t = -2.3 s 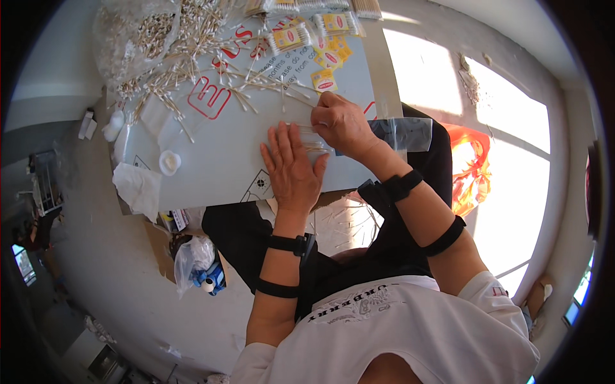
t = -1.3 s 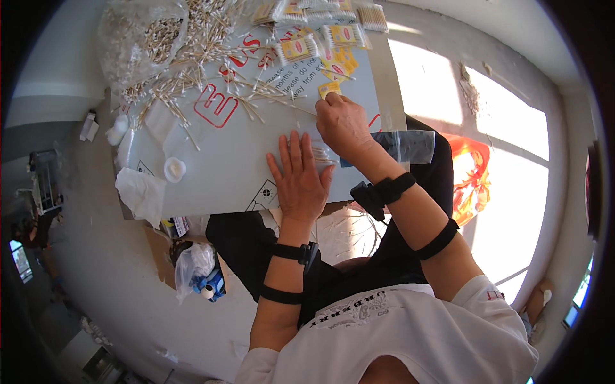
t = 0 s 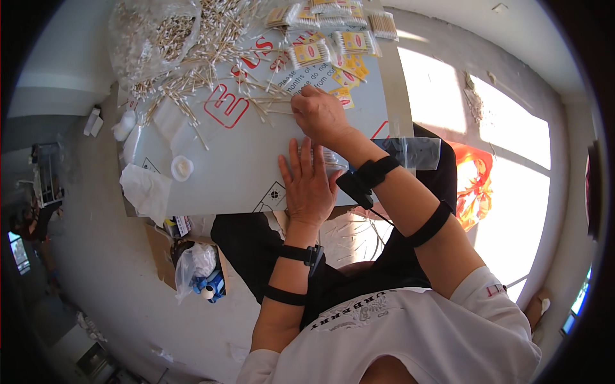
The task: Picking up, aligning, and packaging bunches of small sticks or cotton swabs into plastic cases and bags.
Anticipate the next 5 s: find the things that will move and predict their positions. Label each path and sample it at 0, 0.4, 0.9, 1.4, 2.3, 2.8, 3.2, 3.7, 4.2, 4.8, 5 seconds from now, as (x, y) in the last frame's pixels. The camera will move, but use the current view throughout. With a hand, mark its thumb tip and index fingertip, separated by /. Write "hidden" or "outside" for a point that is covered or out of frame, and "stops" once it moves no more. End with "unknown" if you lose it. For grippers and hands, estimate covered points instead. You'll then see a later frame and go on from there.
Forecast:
row of aligned cotton swabs: (327, 159) (327, 156) (324, 158) (328, 147) (319, 139) (320, 144) (328, 149) stops
left hand: (336, 173)/(317, 143) (337, 171)/(315, 141) (336, 172)/(312, 141) (341, 165)/(316, 128) (321, 159)/(301, 122) (327, 171)/(306, 126) (332, 169)/(317, 131) (320, 143)/(297, 113) (338, 178)/(313, 139) stops
right hand: (297, 113)/(301, 111) (320, 132)/(318, 126) (302, 119)/(306, 117) (348, 137)/(343, 120) (340, 148)/(337, 143) (337, 167)/(340, 162) (345, 149)/(348, 128) (349, 134)/(346, 118) (346, 162)/(347, 158) (346, 158)/(346, 154) (346, 157)/(347, 154)

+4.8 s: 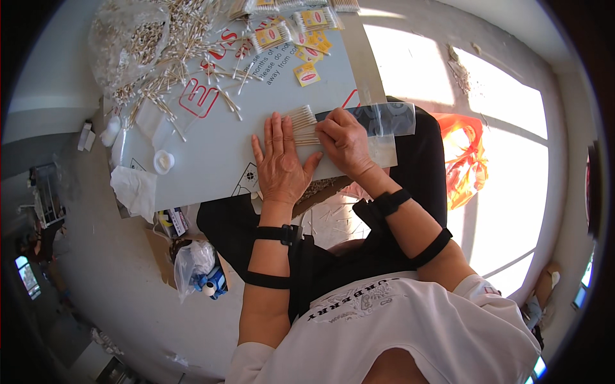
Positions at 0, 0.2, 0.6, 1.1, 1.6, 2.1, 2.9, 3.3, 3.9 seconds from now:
row of aligned cotton swabs: (301, 128) (301, 128) (301, 128) (301, 128) (301, 130) (305, 134) (314, 136) (313, 138) (334, 119)
left hand: (317, 153)/(285, 117) (318, 154)/(285, 118) (318, 154)/(285, 118) (317, 154)/(285, 118) (316, 153)/(285, 119) (302, 137)/(278, 110) (322, 153)/(300, 116) (321, 157)/(302, 120) (346, 143)/(321, 108)
right hand: (321, 133)/(320, 129) (321, 131)/(320, 128) (317, 124)/(317, 120) (317, 124)/(315, 120) (312, 136)/(305, 112) (317, 123)/(314, 98) (324, 142)/(313, 115) (324, 143)/(311, 119) (372, 122)/(376, 124)

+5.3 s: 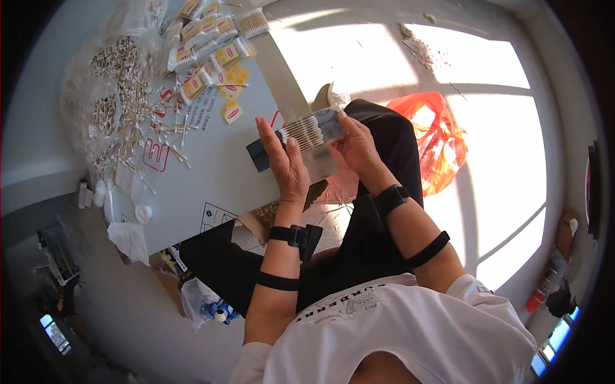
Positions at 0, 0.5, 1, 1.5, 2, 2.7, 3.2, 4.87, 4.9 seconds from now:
yellow paper label: (232, 111) (232, 111) (232, 111) (249, 124) (281, 117) (312, 145) (292, 141) (313, 132) (314, 131)
left hand: (294, 138)/(263, 118) (302, 131)/(275, 110) (232, 118)/(217, 108) (259, 139)/(252, 139) (272, 125)/(265, 118) (302, 145)/(299, 146) (279, 137)/(276, 147) (312, 149)/(272, 127) (314, 149)/(275, 125)
right hand: (338, 112)/(331, 116) (318, 120)/(314, 123) (326, 120)/(321, 124) (330, 117)/(332, 115) (324, 128)/(329, 120) (309, 145)/(305, 150) (312, 121)/(314, 122) (327, 113)/(321, 124) (331, 112)/(326, 122)

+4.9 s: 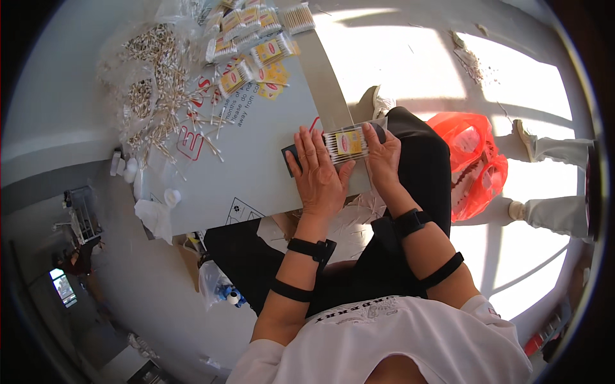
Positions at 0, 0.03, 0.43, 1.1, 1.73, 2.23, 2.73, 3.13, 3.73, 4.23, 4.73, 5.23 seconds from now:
loose bunch of cotton swabs: hidden hidden hidden hidden (237, 172) (255, 164) (253, 157) (255, 154) (251, 148) (253, 149) (249, 152) (247, 157)
left hand: (346, 159)/(307, 131) (348, 159)/(311, 131) (255, 155)/(238, 145) (230, 176)/(226, 176) (227, 171)/(221, 171) (267, 166)/(244, 147) (276, 167)/(243, 145) (277, 166)/(244, 145) (278, 167)/(245, 144) (278, 166)/(241, 144) (268, 164)/(236, 139) (261, 162)/(240, 142)
right hand: (366, 123)/(359, 133) (370, 123)/(365, 131) (325, 135)/(329, 126) (240, 124)/(235, 117) (259, 162)/(258, 158) (236, 128)/(237, 122) (280, 169)/(285, 164) (237, 124)/(231, 116) (213, 128)/(227, 117) (239, 115)/(243, 113) (248, 122)/(237, 114) (244, 146)/(242, 133)

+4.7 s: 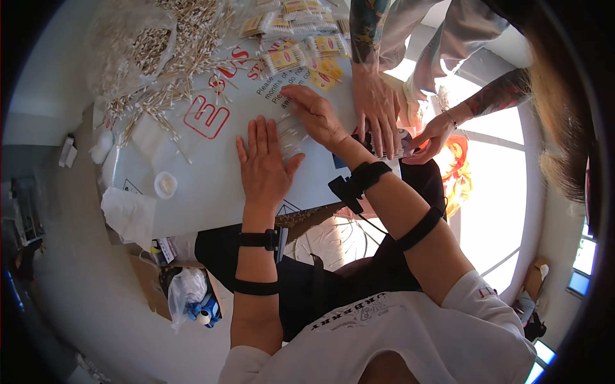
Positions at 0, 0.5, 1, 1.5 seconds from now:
loose bunch of cotton swabs: (290, 137) (288, 141) (275, 138) (289, 146)
left hand: (299, 155)/(270, 121) (287, 153)/(272, 127) (269, 138)/(253, 118) (359, 186)/(363, 171)
right hand: (290, 106)/(280, 96) (290, 128)/(285, 115) (286, 120)/(285, 108) (391, 169)/(388, 177)

